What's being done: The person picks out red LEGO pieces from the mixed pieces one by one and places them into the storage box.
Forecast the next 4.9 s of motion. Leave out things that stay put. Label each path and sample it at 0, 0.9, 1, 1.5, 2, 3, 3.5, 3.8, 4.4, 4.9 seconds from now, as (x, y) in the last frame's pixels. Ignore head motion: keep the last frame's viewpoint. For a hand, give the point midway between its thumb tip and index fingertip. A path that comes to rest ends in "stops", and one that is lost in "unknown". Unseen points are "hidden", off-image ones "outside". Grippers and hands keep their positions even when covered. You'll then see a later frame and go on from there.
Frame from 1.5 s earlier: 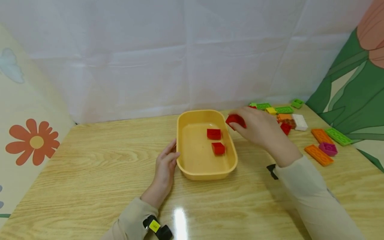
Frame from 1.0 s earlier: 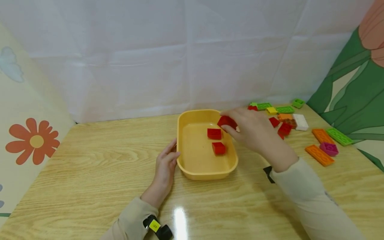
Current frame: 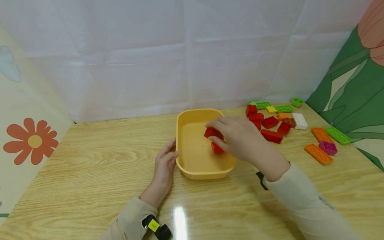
small square red LEGO brick: (212, 133) (206, 147) (205, 149) (206, 157) (204, 160) stops
right hand: (216, 135) (210, 149) (209, 151) (210, 159) (209, 162) (209, 161) (206, 157) (208, 153) (219, 140) (236, 128)

